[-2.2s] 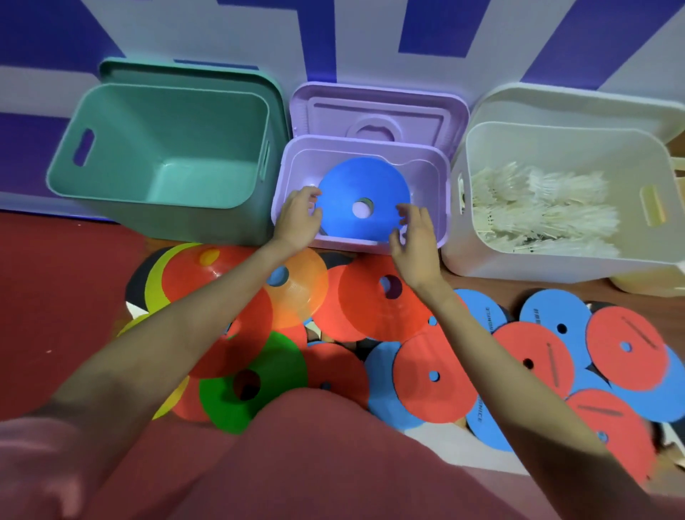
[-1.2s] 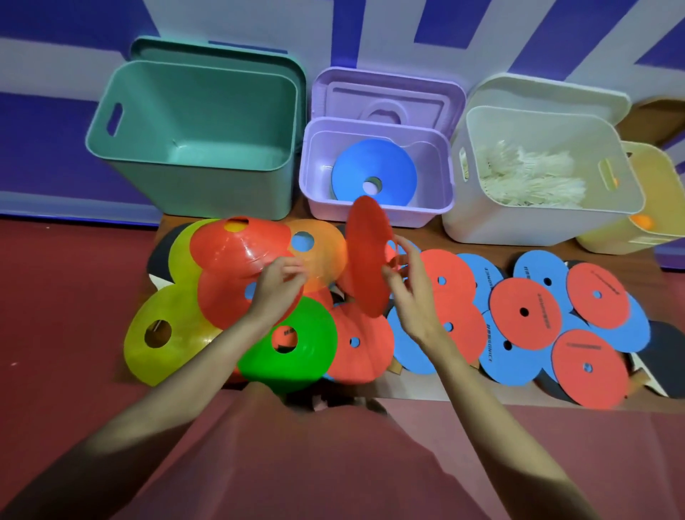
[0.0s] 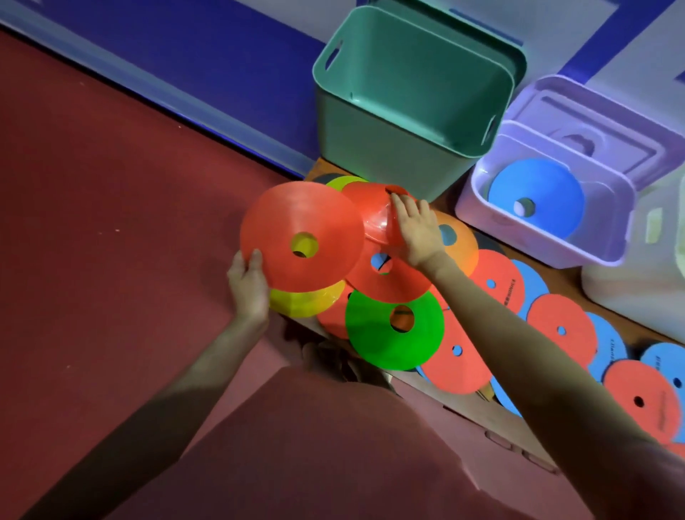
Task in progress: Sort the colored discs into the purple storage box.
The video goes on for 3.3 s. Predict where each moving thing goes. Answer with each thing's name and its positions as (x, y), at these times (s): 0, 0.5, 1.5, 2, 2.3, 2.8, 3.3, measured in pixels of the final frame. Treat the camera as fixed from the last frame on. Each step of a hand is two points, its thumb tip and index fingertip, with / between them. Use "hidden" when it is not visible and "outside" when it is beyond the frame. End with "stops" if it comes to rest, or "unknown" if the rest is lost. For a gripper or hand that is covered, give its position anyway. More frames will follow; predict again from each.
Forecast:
red cone disc: (375, 211) (415, 220) (328, 233) (323, 237) hidden hidden hidden
red cone disc: (387, 270) (387, 270) (400, 259) (420, 239) (370, 260) (346, 252) (350, 244)
green cone disc: (395, 327) (395, 327) (395, 327) (395, 327) (395, 327) (391, 322) (437, 318)
left hand: (256, 252)/(261, 246) (280, 242)/(286, 237) (289, 243)/(291, 233) (300, 245)/(297, 237) (332, 261)/(335, 254) (307, 264)/(309, 254) (312, 256)/(311, 246)
right hand: (392, 250)/(399, 196) (463, 222)/(442, 215) (415, 279)/(423, 284) (463, 276)/(462, 272) (417, 274)/(428, 258) (396, 322)/(400, 314) (445, 308)/(470, 314)

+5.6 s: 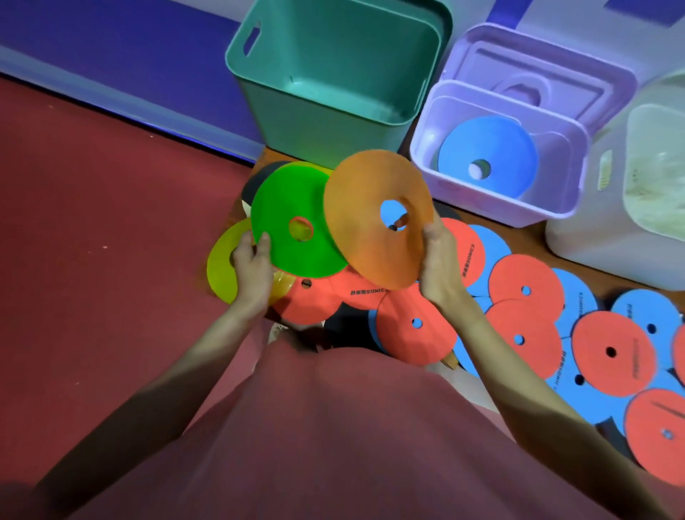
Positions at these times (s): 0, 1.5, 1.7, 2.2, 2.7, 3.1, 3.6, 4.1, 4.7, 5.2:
orange cone disc: (379, 219) (172, 202) (172, 203) (193, 213) hidden hidden hidden hidden hidden hidden
yellow cone disc: (236, 263) (255, 264) (250, 272) (234, 197) (241, 213) (229, 202) (223, 191) (267, 197) hidden hidden
yellow cone disc: (289, 183) (289, 183) (289, 183) (289, 183) (289, 183) (296, 194) (292, 197) (303, 186) (411, 202) (517, 146)
left hand: (267, 233)/(276, 232) (118, 213)/(123, 210) (120, 216)/(123, 215) (159, 215)/(165, 220) (169, 206)/(181, 205) (158, 204)/(167, 200) (154, 192)/(163, 189) (213, 184)/(223, 196) (345, 170)/(361, 174) (469, 128)/(467, 133)
right hand: (419, 219)/(397, 212) (236, 288)/(237, 262) (202, 277)/(256, 255) (231, 182)/(221, 192) (276, 215)/(294, 188) (293, 201)/(306, 177) (274, 232)/(301, 177) (327, 186)/(326, 190) (468, 213)/(477, 220) (567, 153)/(571, 155)

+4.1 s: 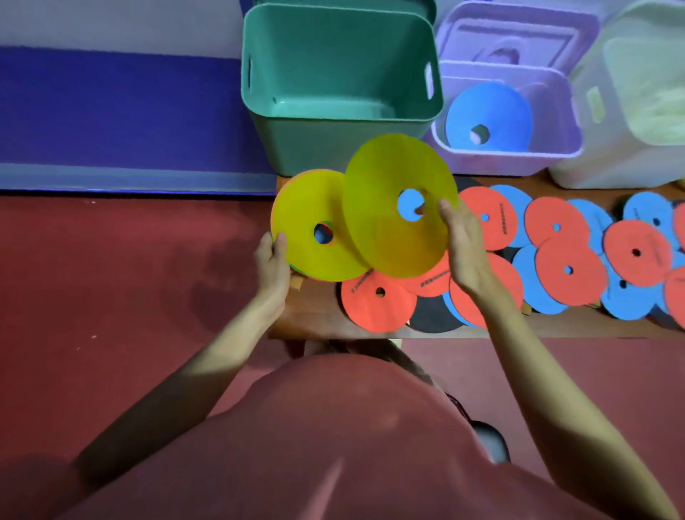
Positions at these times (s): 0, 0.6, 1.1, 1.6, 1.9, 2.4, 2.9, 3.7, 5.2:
yellow cone disc: (399, 205) (518, 172) (571, 90) (507, 112) (500, 117) (492, 120) stops
flat red disc: (349, 195) (349, 195) (349, 195) (349, 195) (349, 195) (349, 195) (352, 209) (358, 203) hidden
flat red disc: (430, 279) (430, 279) (430, 279) (430, 279) (430, 279) (430, 279) (427, 259) (433, 246) (339, 260)
left hand: (283, 231)/(291, 239) (404, 175)/(413, 174) (491, 103)/(493, 108) (454, 123)/(452, 124) (449, 123)/(439, 112) (423, 167)/(427, 159) (352, 222)/(323, 213) (350, 218)/(338, 208) (326, 253)/(319, 251)
right hand: (436, 197)/(419, 201) (533, 179)/(539, 182) (578, 100)/(576, 101) (533, 122)/(533, 122) (536, 128)/(535, 120) (490, 193)/(478, 175) (445, 251)/(448, 227) (463, 235)/(459, 226) (398, 290)/(415, 270)

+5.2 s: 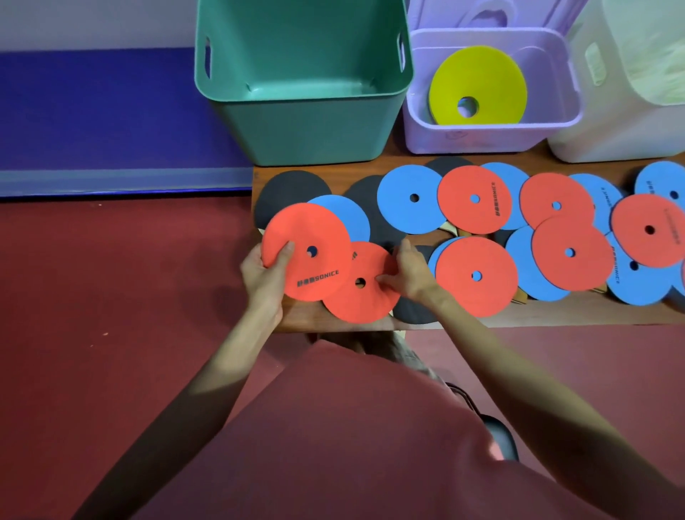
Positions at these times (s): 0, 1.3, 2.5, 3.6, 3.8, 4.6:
flat red disc: (361, 282) (427, 236) hidden hidden hidden hidden
flat red disc: (476, 277) (468, 278) (470, 205) (441, 197) (428, 194) hidden
flat red disc: (475, 199) (475, 199) hidden (473, 200) (478, 201) (482, 131)
left hand: (292, 244)/(286, 242) (407, 220)/(404, 212) (429, 187)/(428, 186) (442, 170)/(428, 168) (430, 167)/(415, 165) (437, 101)/(454, 114)
right hand: (379, 280)/(396, 258) (477, 255)/(489, 241) (532, 189)/(534, 184) (490, 197)/(510, 188) (518, 188)/(515, 177) (526, 119)/(527, 107)

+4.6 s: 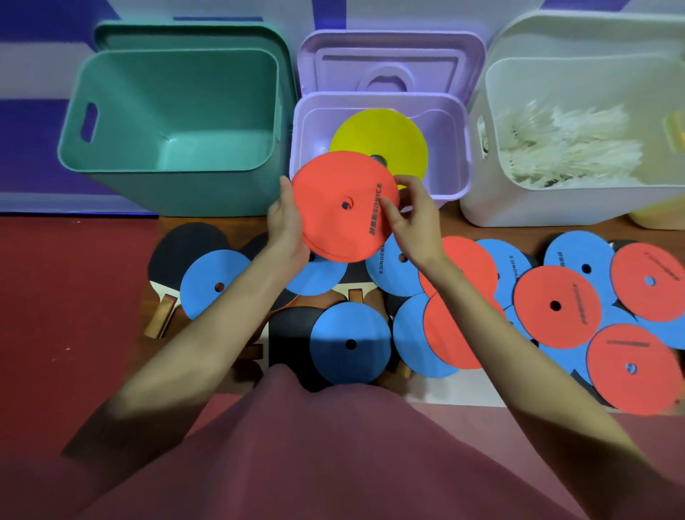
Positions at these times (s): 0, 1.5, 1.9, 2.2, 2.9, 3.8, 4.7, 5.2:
flat red disc: (346, 206) (375, 156) stops
flat red disc: (460, 327) (460, 327) (463, 324) (460, 328) (458, 294) (403, 281) hidden hidden
flat red disc: (463, 266) (463, 266) (463, 266) (463, 266) (463, 266) (482, 271) (501, 283) (514, 283)
left hand: (287, 179)/(314, 188) (345, 181)/(350, 172) (370, 287)/(376, 283) (373, 309)/(374, 311) (436, 303)/(432, 292) (384, 287)/(387, 275) (495, 275)/(490, 260) (518, 272)/(509, 253)
right hand: (384, 198)/(390, 185) (431, 218)/(433, 198) (466, 331)/(489, 316) (468, 340)/(502, 315) (495, 293)/(496, 295) (527, 275)/(514, 258) (545, 301)/(539, 290) (586, 311)/(606, 308)

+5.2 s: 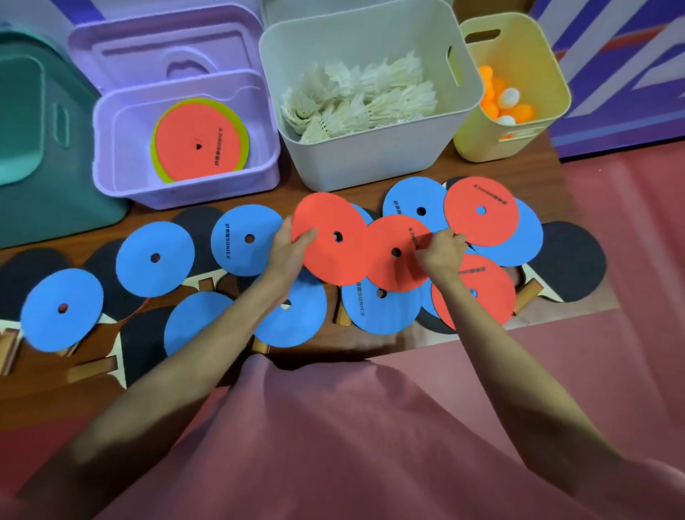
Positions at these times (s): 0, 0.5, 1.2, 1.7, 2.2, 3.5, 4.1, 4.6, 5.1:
flat red disc: (397, 253) (407, 215) (359, 248) (389, 256) (374, 245) hidden hidden hidden hidden
flat red disc: (477, 294) (477, 294) (477, 294) (467, 295) (462, 250) (406, 216) (331, 222) hidden hidden
flat red disc: (481, 210) (481, 210) (481, 210) (481, 210) (481, 210) (479, 211) (394, 197) (267, 219) (198, 143)
left hand: (315, 226)/(311, 210) (296, 215)/(300, 209) (344, 227)/(341, 220) (381, 234)/(381, 225) (365, 222)/(368, 217) (401, 199)/(395, 185) (323, 203)/(317, 204) (244, 213)/(234, 201) (155, 133)/(161, 129)
right hand: (419, 250)/(439, 244) (445, 217)/(444, 207) (431, 266)/(436, 262) (492, 294)/(519, 289) (509, 253)/(507, 239) (500, 232)/(530, 232) (426, 216)/(433, 205) (302, 216)/(301, 201) (230, 135)/(228, 136)

